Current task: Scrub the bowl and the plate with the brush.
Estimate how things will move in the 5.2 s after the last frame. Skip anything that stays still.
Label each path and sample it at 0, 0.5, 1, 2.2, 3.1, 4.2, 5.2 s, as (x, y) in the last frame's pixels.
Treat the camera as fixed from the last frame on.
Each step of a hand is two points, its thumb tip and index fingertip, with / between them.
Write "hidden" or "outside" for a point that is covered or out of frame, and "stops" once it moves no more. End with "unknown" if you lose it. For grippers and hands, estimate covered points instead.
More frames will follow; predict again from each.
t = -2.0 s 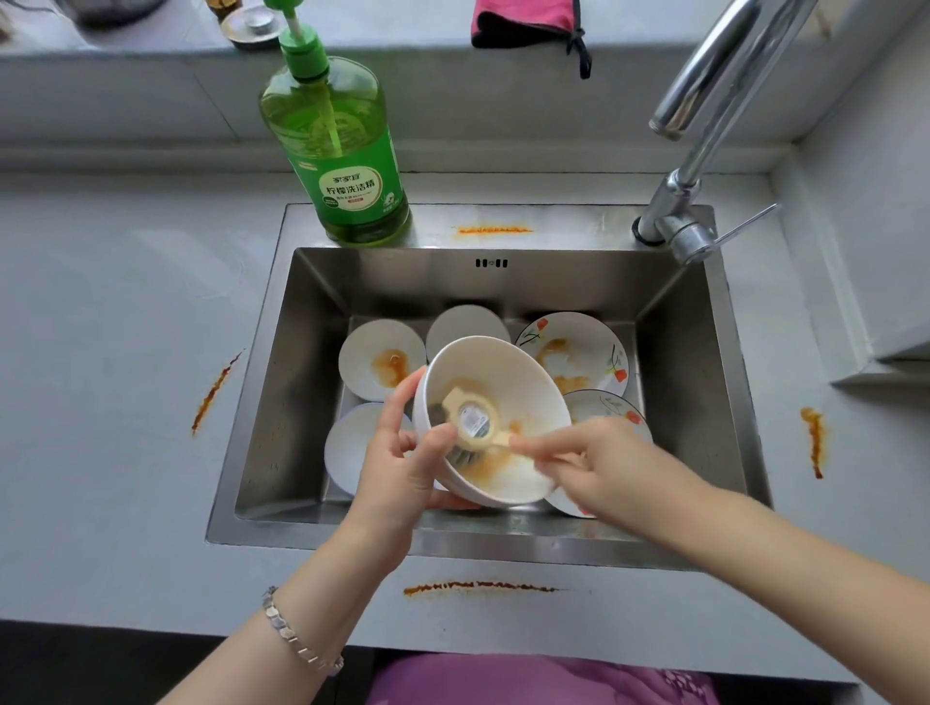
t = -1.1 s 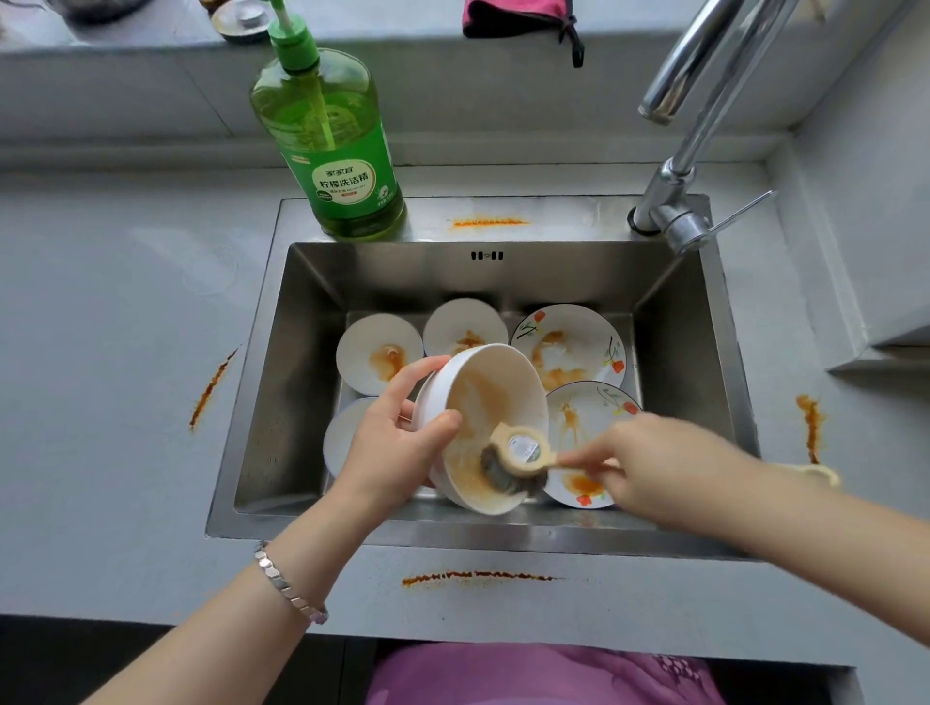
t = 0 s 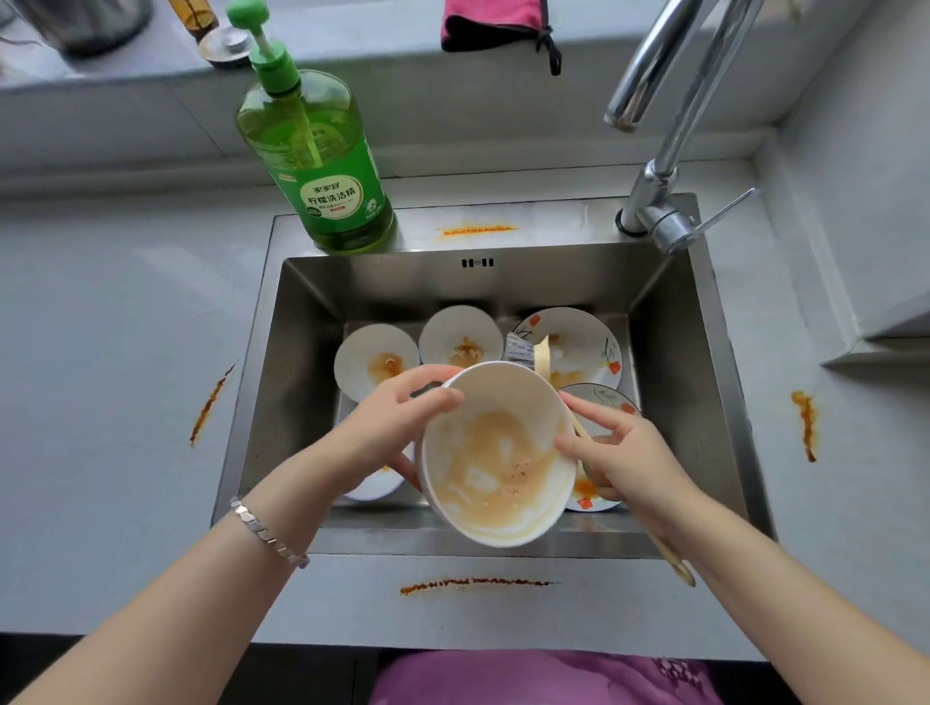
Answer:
white bowl with line flower pattern: (497, 454) (490, 363) (464, 369) (471, 436) (490, 462) (491, 457) (468, 435)
beige long-handled dish brush: (539, 358) (568, 326) (580, 332) (472, 478) (497, 423) (510, 399) (506, 453)
left hand: (460, 386)/(477, 369) (511, 457)/(426, 370) (424, 396)/(384, 337) (439, 394)/(449, 352) (439, 400)/(457, 402) (424, 400)/(458, 426) (436, 386)/(454, 355)
right hand: (553, 438)/(550, 383) (542, 410)/(558, 358) (583, 385)/(583, 356) (531, 489)/(495, 480) (557, 421)/(508, 406) (581, 424)/(546, 392) (560, 460)/(522, 450)

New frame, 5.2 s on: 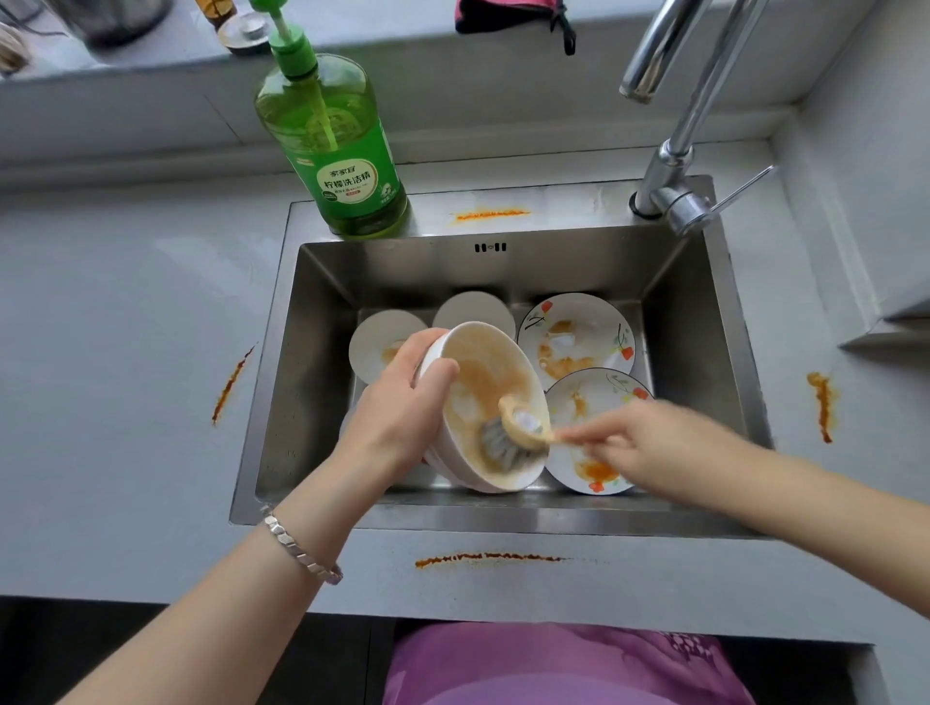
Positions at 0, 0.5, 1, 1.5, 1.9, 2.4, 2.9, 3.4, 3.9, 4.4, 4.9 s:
white bowl with line flower pattern: (482, 407) (506, 419) (472, 393) (539, 438) (516, 436) (489, 433) (495, 418) (466, 392) (453, 374) (467, 414) (485, 447)
beige long-handled dish brush: (519, 427) (474, 415) (577, 333) (589, 377) (595, 357) (527, 408) (550, 360) (488, 442) (497, 368) (523, 361) (500, 382)
left hand: (451, 358)/(469, 330) (464, 373)/(479, 353) (407, 376)/(421, 356) (515, 424)/(514, 398) (519, 448)/(520, 435) (492, 444)/(495, 426) (496, 431)/(500, 408) (458, 363)/(467, 357) (446, 333)/(464, 338) (465, 388)/(471, 379) (479, 438)/(490, 418)
right hand: (572, 434)/(535, 425) (524, 432)/(482, 414) (599, 382)/(592, 352) (584, 408)/(579, 423) (625, 398)/(606, 376) (579, 452)/(546, 433) (590, 404)/(559, 370) (524, 476)/(493, 447) (535, 413)/(507, 382) (558, 389)/(533, 369) (548, 406)/(519, 386)

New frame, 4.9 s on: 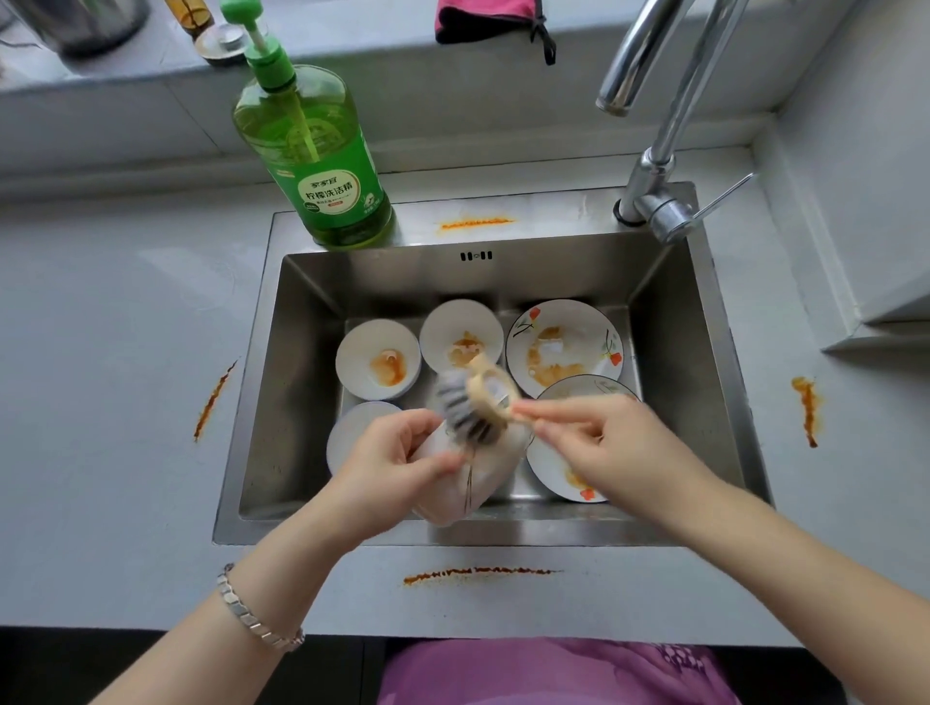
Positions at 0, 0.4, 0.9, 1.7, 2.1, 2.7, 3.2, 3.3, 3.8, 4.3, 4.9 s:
white bowl with line flower pattern: (471, 462) (460, 437) (457, 417) (428, 374) (431, 361) (447, 351) (442, 402) (456, 416) (454, 423) (439, 416) (442, 427)
beige long-handled dish brush: (484, 397) (532, 378) (545, 365) (506, 380) (509, 378) (538, 381) (509, 401) (517, 376) (518, 387) (506, 404) (500, 367)
left hand: (464, 453)/(475, 433) (463, 436)/(459, 418) (457, 424)/(458, 397) (416, 362)/(415, 352) (424, 356)/(421, 344) (419, 348)/(427, 340) (422, 375)/(425, 367) (435, 389)/(438, 379) (428, 390)/(432, 384) (415, 379)/(417, 372) (424, 400)/(429, 388)
right hand: (533, 421)/(503, 401) (563, 403)/(539, 382) (578, 387)/(553, 369) (535, 423)/(519, 388) (532, 427)/(516, 389) (561, 423)/(545, 396) (542, 436)/(520, 400) (549, 413)/(530, 383) (548, 418)/(527, 392) (540, 434)/(517, 406) (535, 400)/(512, 375)

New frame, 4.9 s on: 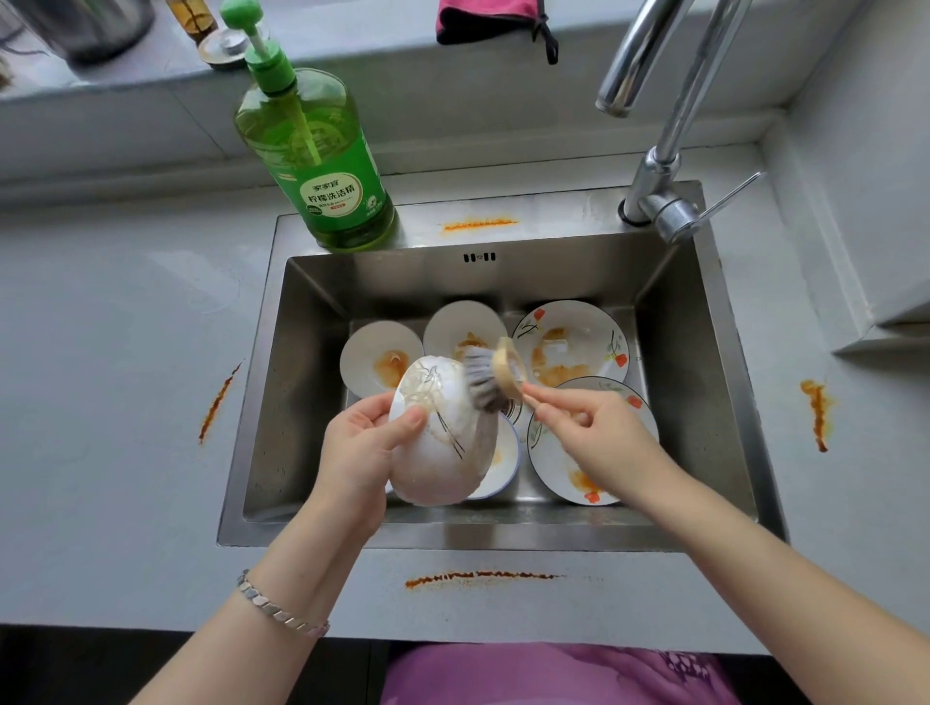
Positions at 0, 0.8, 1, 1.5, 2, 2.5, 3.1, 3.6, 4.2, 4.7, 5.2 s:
white bowl with line flower pattern: (443, 430) (478, 447) (471, 451) (477, 469) stops
beige long-handled dish brush: (501, 371) (592, 418) (581, 425) (539, 390) (529, 374) (588, 296) (617, 317) (508, 453) (493, 451) (509, 438) (495, 393)
white bowl with blue rim: (465, 331) (465, 331) (465, 331) (465, 331) (447, 317) (460, 297) (508, 389) (491, 427) (474, 436) (468, 434) (483, 462)
left hand: (425, 404)/(429, 391) (487, 462)/(475, 459) (475, 474)/(467, 474) (466, 410)/(457, 406) (453, 373)/(439, 360) (445, 368)/(447, 332) (482, 422)/(451, 362) (489, 427)/(453, 358) (492, 435)/(449, 366) (483, 431)/(437, 365) (463, 445)/(450, 382)
right hand: (536, 404)/(514, 379) (613, 439)/(598, 426) (602, 446)/(590, 435) (557, 412)/(542, 397) (542, 399)/(530, 379) (564, 343)/(587, 314) (599, 377)/(605, 331) (552, 467)/(517, 456) (534, 467)/(507, 460) (554, 451)/(527, 441) (535, 417)/(508, 400)

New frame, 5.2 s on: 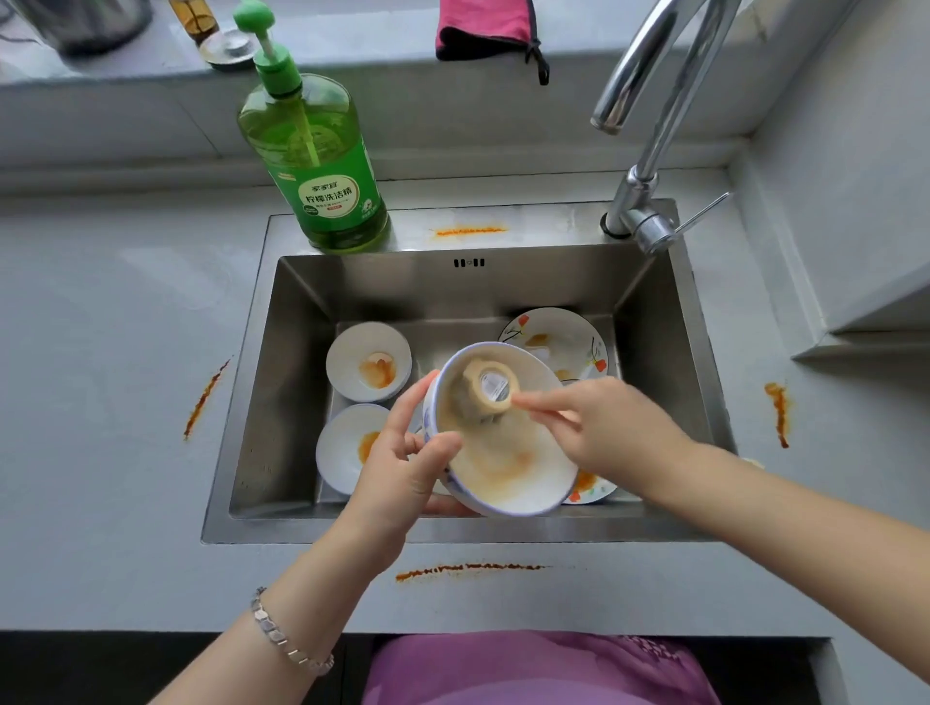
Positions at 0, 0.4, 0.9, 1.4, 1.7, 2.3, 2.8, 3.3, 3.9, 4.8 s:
beige long-handled dish brush: (491, 387) (465, 386) (516, 448) (568, 354) (540, 359) (565, 332) (495, 418) (454, 460) (471, 470) (564, 390)
white bowl with blue rim: (501, 429) (480, 414) (466, 429) (452, 418) (498, 449) (483, 367) (467, 402) (464, 424) (469, 438) (453, 434)
left hand: (461, 434)/(450, 373) (456, 423)/(434, 355) (426, 411)/(428, 359) (403, 397)/(404, 356) (455, 411)/(459, 372) (508, 427)/(424, 362) (428, 386)/(418, 329) (424, 400)/(429, 351) (436, 402)/(443, 358) (411, 390)/(429, 358)
right hand: (529, 409)/(502, 394) (503, 401)/(479, 389) (543, 448)/(521, 454) (599, 387)/(579, 361) (539, 431)/(541, 381) (533, 394)/(545, 359) (528, 443)/(495, 427) (502, 478)/(464, 465) (512, 473)/(471, 470) (596, 413)/(569, 392)

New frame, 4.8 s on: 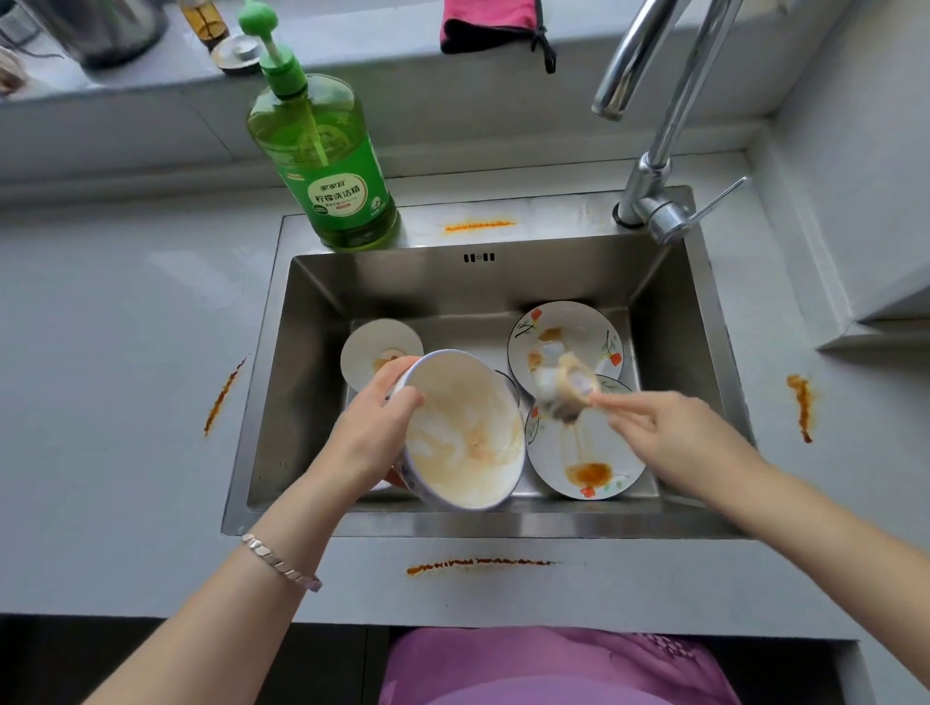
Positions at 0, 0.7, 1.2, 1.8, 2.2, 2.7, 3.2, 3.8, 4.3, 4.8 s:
beige long-handled dish brush: (571, 384) (576, 340) (575, 310) (491, 449) (473, 453) (521, 414) (509, 450) (519, 472) (533, 387) (511, 396)
white bowl with blue rim: (458, 429) (498, 409) (462, 368) (470, 406) (477, 414) (491, 430) (482, 428) (481, 448) (509, 437) (500, 426)
left hand: (417, 385)/(435, 353) (480, 418)/(440, 351) (422, 371)/(401, 304) (437, 388)/(441, 325) (442, 387)/(450, 329) (451, 389)/(473, 354) (439, 384)/(460, 348) (443, 401)/(462, 363) (452, 399)/(469, 377) (442, 395)/(463, 349)
right hand: (604, 407)/(577, 386) (563, 419)/(574, 360) (601, 358)/(582, 321) (525, 455)/(493, 446) (517, 461)/(485, 452) (567, 412)/(523, 399) (550, 455)/(513, 447) (553, 478)/(521, 471) (575, 405)/(539, 385) (551, 412)/(512, 391)

